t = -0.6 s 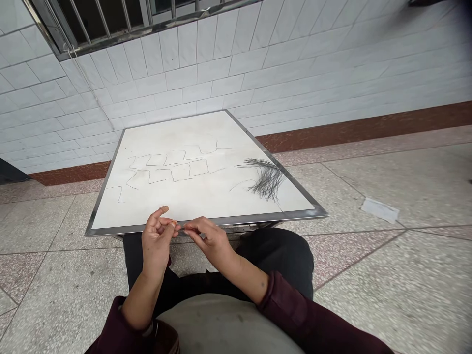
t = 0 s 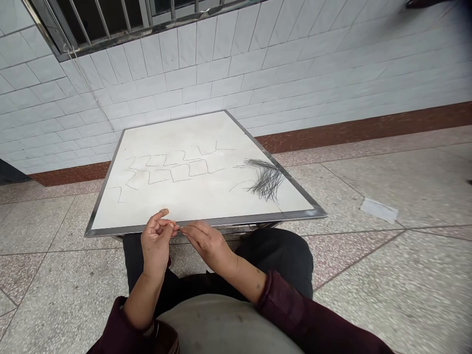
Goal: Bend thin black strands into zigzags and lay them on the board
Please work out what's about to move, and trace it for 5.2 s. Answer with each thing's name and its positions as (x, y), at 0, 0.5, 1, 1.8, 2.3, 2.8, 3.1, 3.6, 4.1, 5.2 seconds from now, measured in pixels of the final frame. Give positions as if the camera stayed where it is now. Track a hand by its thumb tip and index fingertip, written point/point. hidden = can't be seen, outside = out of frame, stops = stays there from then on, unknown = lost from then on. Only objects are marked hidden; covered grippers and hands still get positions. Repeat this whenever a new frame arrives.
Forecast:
thin black strand: (179, 227) (181, 221) (178, 210) (187, 231) (189, 228) (198, 239) (193, 236) (183, 234) (177, 237) (170, 227)
left hand: (173, 221)/(167, 212) (167, 215)/(159, 203) (154, 216)/(155, 208) (181, 235)/(183, 217) (172, 232)/(171, 212) (185, 231)/(180, 218) (176, 226)/(174, 219) (179, 227)/(174, 215) (168, 223)/(164, 213) (174, 227)/(167, 212)
right hand: (187, 234)/(179, 231) (189, 228)/(184, 223) (194, 224)/(190, 219) (191, 231)/(184, 232) (194, 224)/(189, 225) (190, 227)/(188, 222) (186, 230)/(186, 225) (182, 234)/(182, 235) (181, 240)/(180, 237) (183, 242)/(182, 240)

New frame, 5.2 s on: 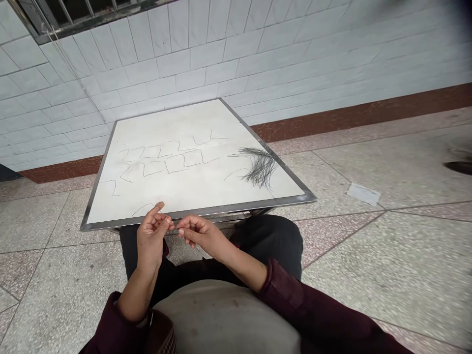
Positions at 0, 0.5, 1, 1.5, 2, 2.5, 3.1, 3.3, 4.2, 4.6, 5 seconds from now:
thin black strand: (165, 217) (162, 215) (167, 212) (169, 206) (174, 207) (167, 206) (167, 209) (168, 209) (160, 208) (164, 208) (167, 208)
left hand: (169, 217)/(162, 203) (170, 217)/(163, 203) (177, 223)/(173, 207) (180, 220)/(176, 206) (183, 223)/(181, 211) (176, 216)/(170, 204) (182, 220)/(174, 205) (184, 222)/(175, 205) (180, 221)/(173, 206) (184, 225)/(177, 206) (183, 227)/(175, 205)
right hand: (178, 231)/(178, 229) (177, 232)/(174, 231) (183, 235)/(176, 239) (185, 230)/(180, 233) (186, 232)/(179, 238) (191, 220)/(189, 217) (190, 216)/(188, 216) (188, 219)/(186, 222) (199, 209)/(200, 203) (183, 227)/(178, 227) (186, 223)/(187, 222)

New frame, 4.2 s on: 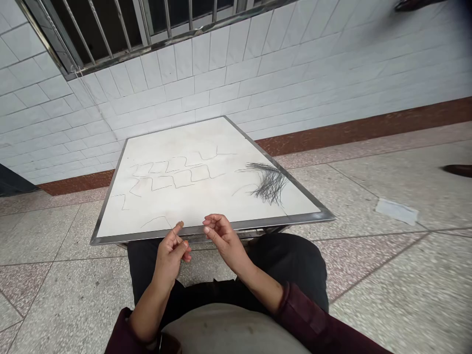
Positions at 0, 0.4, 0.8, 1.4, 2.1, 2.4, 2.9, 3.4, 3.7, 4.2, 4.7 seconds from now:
thin black strand: (168, 224) (173, 225) (176, 224) (162, 215) (153, 201) stops
thin black strand: (124, 202) (124, 202) (124, 202) (124, 202) (124, 202) (124, 202) (124, 202) (124, 201) (121, 203) (118, 211) (121, 217)
left hand: (188, 239)/(181, 222) (192, 243)/(185, 223) (192, 244)/(183, 222) (170, 231)/(167, 221) (156, 220)/(156, 215) (155, 219)/(156, 216) (118, 213)/(112, 208) (117, 210)/(112, 204) (113, 210)/(109, 205) (128, 221)/(123, 214) (136, 229)/(132, 217)
right hand: (207, 226)/(208, 220) (191, 245)/(186, 245) (195, 241)/(195, 240) (182, 231)/(176, 232) (165, 208)/(162, 210) (165, 202)/(164, 203) (171, 193)/(172, 197) (141, 208)/(138, 208) (128, 211)/(127, 213) (136, 222)/(131, 226) (142, 231)/(141, 233)

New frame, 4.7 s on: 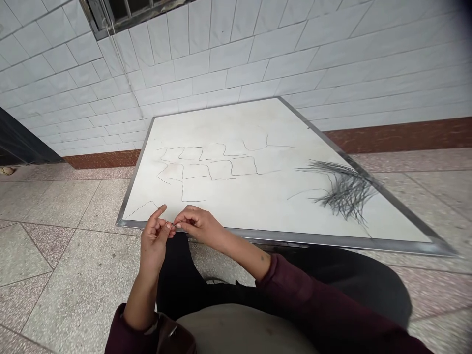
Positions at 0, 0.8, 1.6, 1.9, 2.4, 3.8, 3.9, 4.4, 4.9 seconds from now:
thin black strand: (154, 205) (157, 204) (162, 211) (159, 212) (151, 214) (161, 214) (161, 214) (154, 211) (154, 189)
left hand: (171, 221)/(165, 206) (172, 223)/(164, 205) (178, 232)/(168, 210) (175, 232)/(164, 210) (169, 231)/(157, 211) (177, 235)/(168, 213) (177, 235)/(168, 213) (168, 229)/(161, 210) (161, 204)/(162, 201)
right hand: (177, 224)/(175, 226) (177, 229)/(175, 232) (183, 235)/(179, 238) (183, 232)/(179, 234) (191, 226)/(187, 229) (181, 238)/(179, 241) (182, 239)/(179, 241) (186, 227)/(185, 231) (204, 220)/(199, 222)

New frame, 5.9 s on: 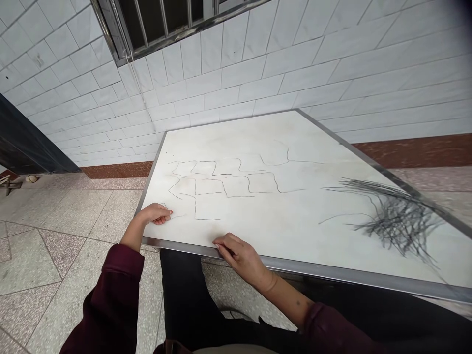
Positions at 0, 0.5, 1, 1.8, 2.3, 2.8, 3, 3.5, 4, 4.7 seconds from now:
thin black strand: (164, 202) (167, 206) (169, 207) (168, 206) (165, 226) (164, 226) (168, 228) (168, 234) (171, 239) (180, 240)
left hand: (175, 214)/(168, 219) (170, 210)/(163, 196) (174, 212)/(169, 199) (157, 213)/(148, 205) (170, 230)/(161, 216) (174, 242)/(169, 222) (178, 245)/(173, 225) (182, 252)/(176, 231) (188, 257)/(179, 232) (193, 266)/(188, 239)
right hand: (220, 244)/(213, 244) (219, 244)/(212, 244) (185, 227)/(181, 226) (179, 216)/(176, 218) (179, 233)/(176, 233) (182, 244)/(180, 245) (186, 244)/(184, 247) (195, 247)/(192, 249) (199, 265)/(194, 260) (205, 269)/(198, 272)

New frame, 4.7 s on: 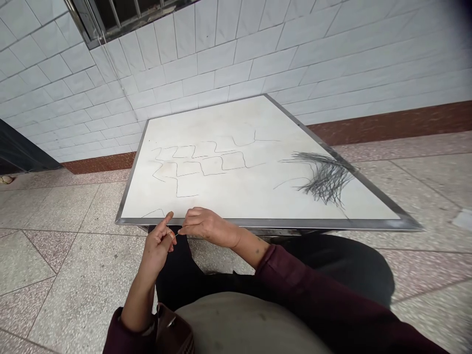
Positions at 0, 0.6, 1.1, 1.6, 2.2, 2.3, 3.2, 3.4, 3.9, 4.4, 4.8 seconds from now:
thin black strand: (163, 212) (161, 214) (155, 189) (156, 185) (155, 186) (155, 187) (142, 185) (142, 190) (142, 190) (139, 189) (203, 201)
left hand: (174, 231)/(171, 212) (175, 230)/(170, 211) (165, 203)/(160, 202) (160, 195)/(154, 194) (148, 199)/(149, 200) (153, 203)/(153, 200) (142, 195)/(138, 188) (139, 197)/(134, 194) (140, 203)/(141, 205) (139, 193)/(141, 189) (183, 215)/(185, 212)
right hand: (184, 232)/(179, 235) (187, 230)/(183, 231) (215, 200)/(213, 202) (215, 200)/(214, 202) (216, 200)/(213, 202) (216, 201)/(213, 203) (198, 211)/(194, 214) (192, 216)/(191, 220) (193, 219)/(192, 223) (193, 219)/(192, 223) (203, 199)/(198, 196)

